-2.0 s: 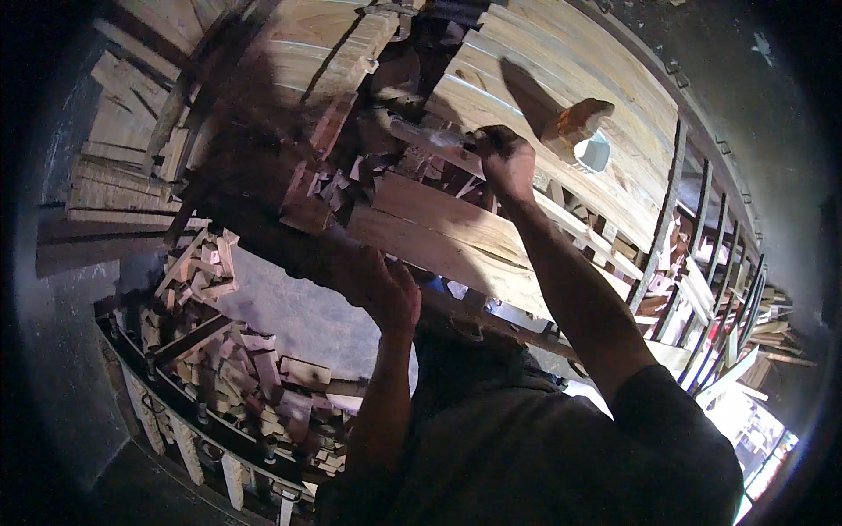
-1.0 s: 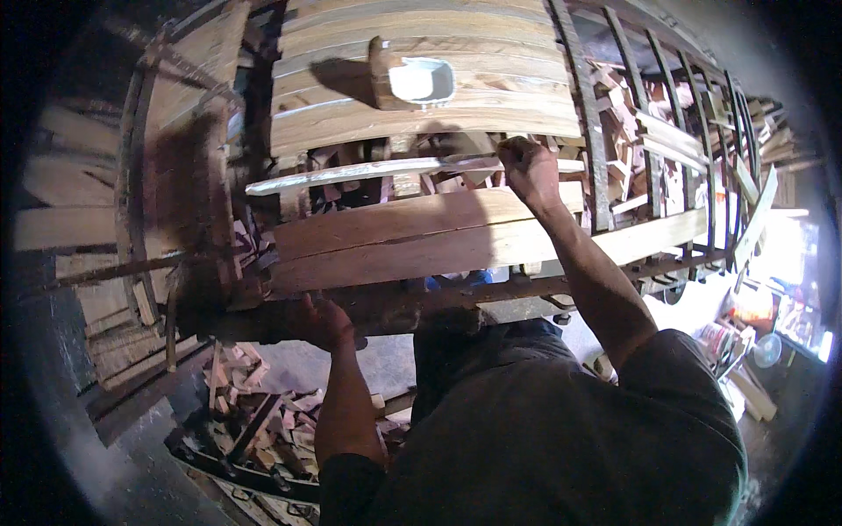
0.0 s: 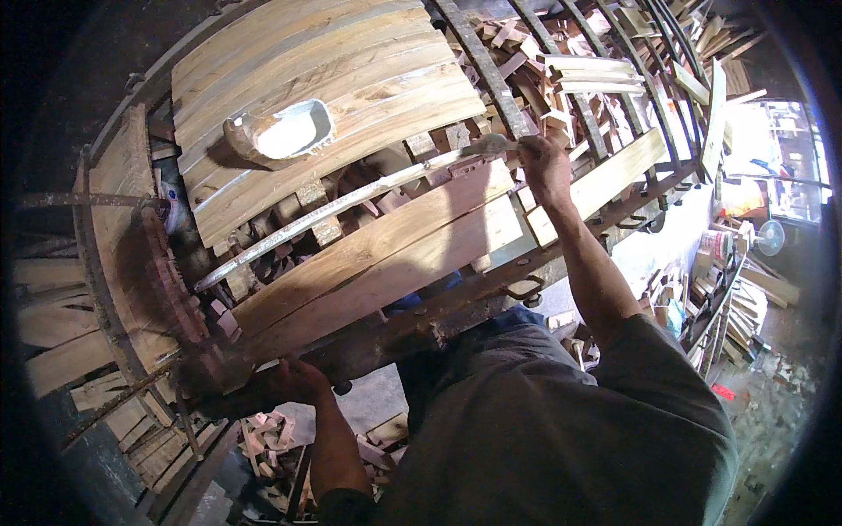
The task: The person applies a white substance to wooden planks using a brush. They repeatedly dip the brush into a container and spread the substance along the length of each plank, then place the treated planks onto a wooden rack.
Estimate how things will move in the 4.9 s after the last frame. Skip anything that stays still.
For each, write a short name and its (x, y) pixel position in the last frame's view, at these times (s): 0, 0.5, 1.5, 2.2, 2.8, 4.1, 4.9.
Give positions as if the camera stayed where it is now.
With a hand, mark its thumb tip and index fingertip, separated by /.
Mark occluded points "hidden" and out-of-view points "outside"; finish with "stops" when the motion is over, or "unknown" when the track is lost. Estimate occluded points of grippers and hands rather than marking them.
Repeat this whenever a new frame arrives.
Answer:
glue brush: (500, 145) (366, 190) (512, 142) (271, 224) (218, 253) (293, 216) (320, 203)
left hand: (288, 357)/(285, 360) (289, 356)/(286, 356) (294, 360)/(289, 355) (304, 361)/(287, 353) (303, 362)/(281, 356) (306, 362)/(292, 352) (314, 362)/(293, 354)
right hand: (526, 147)/(523, 141) (392, 196)/(381, 184) (539, 151)/(533, 143) (280, 218)/(278, 216) (220, 254)/(223, 247) (308, 208)/(296, 200) (334, 196)/(328, 191)

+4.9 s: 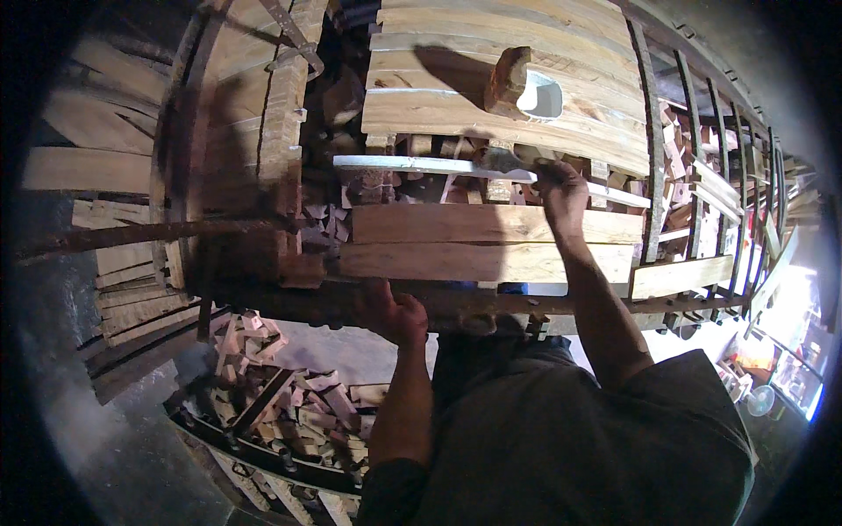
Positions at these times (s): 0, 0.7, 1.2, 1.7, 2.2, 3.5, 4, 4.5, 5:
glue brush: (510, 163) (474, 166) (629, 164) (540, 112) stops
long wooden plank: (493, 172) (493, 172) (493, 172) (506, 182) (521, 180) (519, 163) stops
long wooden plank: (493, 224) (493, 224) (493, 224) (493, 224) (493, 224) (491, 237) (502, 215) (508, 196) (511, 195)
left hand: (400, 299)/(384, 281) (389, 297)/(375, 283) (372, 262)/(350, 250) (340, 182)/(331, 185) (344, 177)/(335, 173) (347, 215)/(331, 211) (343, 211)/(334, 205) (335, 184)/(341, 181) (339, 218)/(325, 219)
right hand: (538, 168)/(533, 160) (499, 185)/(497, 170) (647, 188)/(649, 177) (652, 203)/(655, 199) (634, 209)/(638, 200) (629, 232)/(626, 227) (632, 228)/(630, 220) (631, 221)/(637, 203) (626, 249)/(629, 243)

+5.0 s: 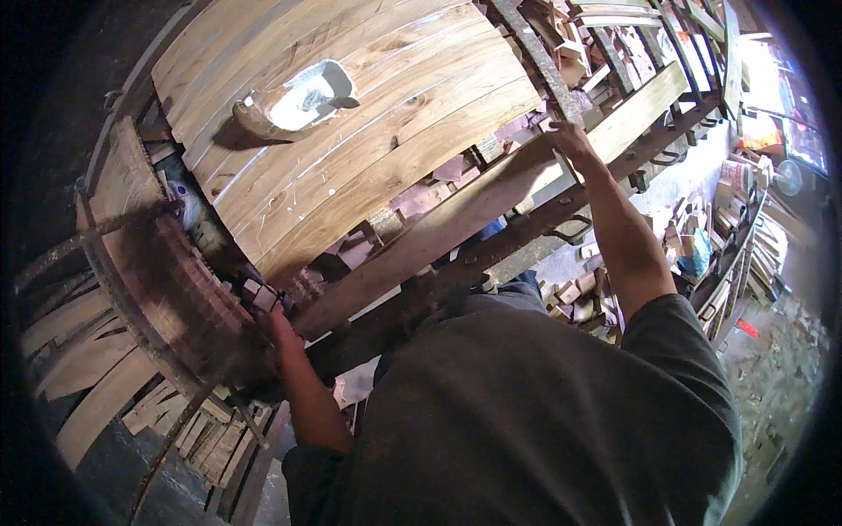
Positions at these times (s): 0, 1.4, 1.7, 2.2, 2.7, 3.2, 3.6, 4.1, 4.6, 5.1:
long wooden plank: (392, 175) (392, 175) (392, 175) (392, 175) (389, 175) (391, 194) (403, 181) (381, 200) (384, 188) (382, 192)
long wooden plank: (430, 235) (420, 211) (419, 226) (410, 224) stops
left hand: (280, 300)/(275, 303) (265, 297)/(267, 287) (273, 315)/(275, 309) (271, 291)/(261, 288) (268, 267)/(251, 267) (263, 281)/(262, 278) (203, 331)/(201, 312) (200, 352)/(186, 320) (226, 296)/(232, 281) (236, 299)/(240, 291)
right hand: (546, 133)/(547, 122) (555, 113)/(551, 102) (568, 128)/(565, 115) (558, 122)/(551, 108) (543, 103)/(543, 91) (537, 93)/(529, 95) (626, 88)/(609, 72) (630, 104)/(615, 82) (547, 80)/(539, 77) (505, 73)/(503, 60)

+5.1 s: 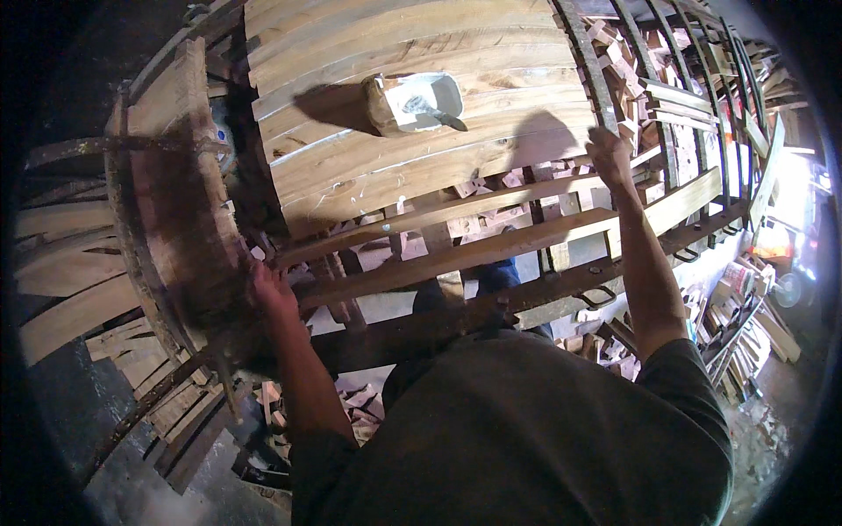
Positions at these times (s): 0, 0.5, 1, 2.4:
glue brush: (441, 117) (441, 102) (434, 109) (315, 242)
left hand: (257, 263)/(262, 256) (317, 346)/(295, 341) (332, 338)/(310, 340) (349, 329)/(339, 336)
right hand: (585, 145)/(586, 132) (456, 111)/(448, 101) (453, 93)/(446, 87) (335, 217)/(336, 217)

